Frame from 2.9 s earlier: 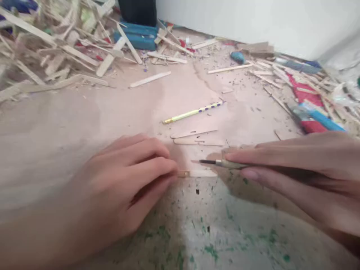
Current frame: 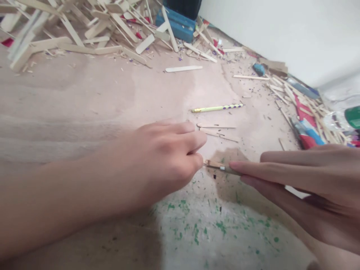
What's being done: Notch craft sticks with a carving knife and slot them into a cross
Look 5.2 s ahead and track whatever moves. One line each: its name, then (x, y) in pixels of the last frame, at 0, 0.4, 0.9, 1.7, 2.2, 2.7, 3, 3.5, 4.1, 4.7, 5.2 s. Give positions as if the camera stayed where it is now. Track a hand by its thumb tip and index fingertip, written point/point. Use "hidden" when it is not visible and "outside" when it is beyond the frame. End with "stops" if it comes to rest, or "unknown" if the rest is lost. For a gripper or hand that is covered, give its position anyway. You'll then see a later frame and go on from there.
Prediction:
carving knife with pale wooden handle: (233, 171) (236, 167) (231, 165) (230, 166) (229, 167) (229, 165) (229, 164) (233, 165) (242, 164) (244, 161) (237, 161)
notched wooden craft stick: (214, 166) (217, 165) (216, 163) (219, 165) (219, 166) (217, 164) (217, 164) (218, 164) (218, 163) (220, 158) (217, 159)
left hand: (191, 153)/(188, 167) (186, 153)/(184, 172) (192, 154)/(182, 175) (198, 156)/(184, 176) (201, 157)/(193, 170) (188, 153)/(189, 172) (190, 153)/(188, 173) (197, 154)/(191, 169) (186, 160)/(200, 166) (196, 154)/(201, 163) (189, 153)/(196, 164)
right hand: (252, 173)/(224, 167) (257, 172)/(228, 163) (242, 169)/(227, 162) (241, 170)/(227, 163) (237, 170)/(226, 161) (239, 169)/(226, 161) (239, 169)/(228, 163) (244, 170)/(230, 161) (253, 169)/(235, 155) (255, 167)/(238, 158) (253, 163)/(234, 169)

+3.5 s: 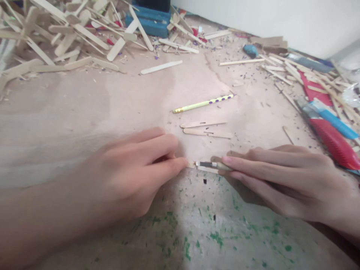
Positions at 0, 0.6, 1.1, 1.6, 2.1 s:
carving knife with pale wooden handle: (224, 166) (231, 165) (234, 161) (227, 161) (223, 156)
notched wooden craft stick: (203, 168) (205, 165) (206, 160) (204, 161) (203, 161)
left hand: (176, 159)/(175, 176) (167, 166)/(186, 172) (177, 159)/(187, 167) (171, 158)/(183, 168) (172, 160)/(183, 169)
right hand: (237, 170)/(220, 162) (246, 169)/(221, 156) (248, 166)/(226, 158) (244, 163)/(225, 170) (224, 155)/(258, 178)

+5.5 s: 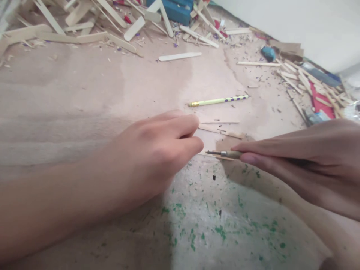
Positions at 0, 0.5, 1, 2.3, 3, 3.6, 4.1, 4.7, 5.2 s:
carving knife with pale wooden handle: hidden (235, 154) hidden (235, 157) (235, 156) (243, 145) (251, 139) (247, 146) (241, 161)
notched wooden craft stick: (215, 155) (215, 155) (215, 155) (215, 156) (216, 155) (216, 154) (219, 154) (216, 146) (218, 161)
left hand: (190, 144)/(179, 165) (186, 145)/(177, 167) (188, 145)/(179, 169) (188, 146)/(189, 162) (186, 144)/(189, 160) (187, 145)/(189, 161) (188, 144)/(198, 158) (199, 140)/(196, 152) (193, 148)/(199, 163)

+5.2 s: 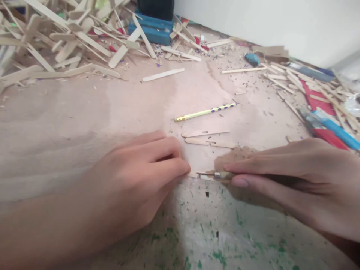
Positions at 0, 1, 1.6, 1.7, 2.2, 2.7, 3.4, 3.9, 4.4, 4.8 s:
left hand: (178, 165)/(189, 179) (178, 164)/(182, 180) stops
right hand: (234, 181)/(218, 179) (233, 178)/(215, 171) (234, 181)/(218, 176) (233, 182)/(219, 175) (235, 182)/(217, 176) (234, 182)/(218, 174) (236, 183)/(217, 176) (238, 185)/(221, 190) (244, 192)/(219, 181) (234, 182)/(215, 178)

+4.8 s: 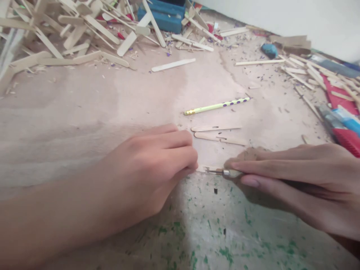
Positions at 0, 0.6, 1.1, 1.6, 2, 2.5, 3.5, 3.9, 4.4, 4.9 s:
carving knife with pale wooden handle: (237, 174) (238, 171) (238, 172) (238, 171) (237, 172) (234, 175) (253, 182) (239, 188) (237, 185) (239, 188)
notched wooden craft stick: (214, 172) (214, 172) (213, 172) (213, 171) (214, 172) (213, 172) (216, 187) (215, 186) (213, 183) (211, 184)
left hand: (191, 158)/(190, 177) (186, 159)/(189, 178) (188, 159)/(191, 178) (186, 158)/(189, 176) (188, 160)/(189, 178) (188, 159)/(189, 177) (188, 170)/(196, 187) (189, 165)/(192, 187) (176, 163)/(185, 187) (179, 161)/(185, 186)
right hand: (246, 180)/(227, 175) (246, 176)/(226, 170) (245, 177)/(229, 170) (247, 177)/(229, 168) (248, 176)/(229, 171) (255, 184)/(229, 170) (259, 189)/(236, 173) (261, 195)/(224, 178) (263, 194)/(227, 179) (276, 198)/(233, 179)

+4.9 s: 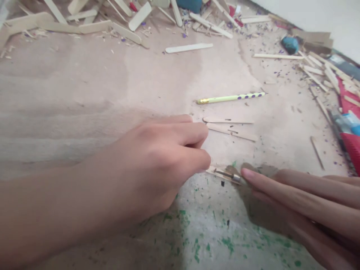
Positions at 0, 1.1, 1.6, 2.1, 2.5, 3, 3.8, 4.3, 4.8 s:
left hand: (191, 151)/(194, 177) (193, 154)/(181, 181) (185, 151)/(182, 181) (187, 150)/(183, 179) (186, 149)/(182, 179) (188, 150)/(187, 179) (199, 154)/(194, 176) unknown

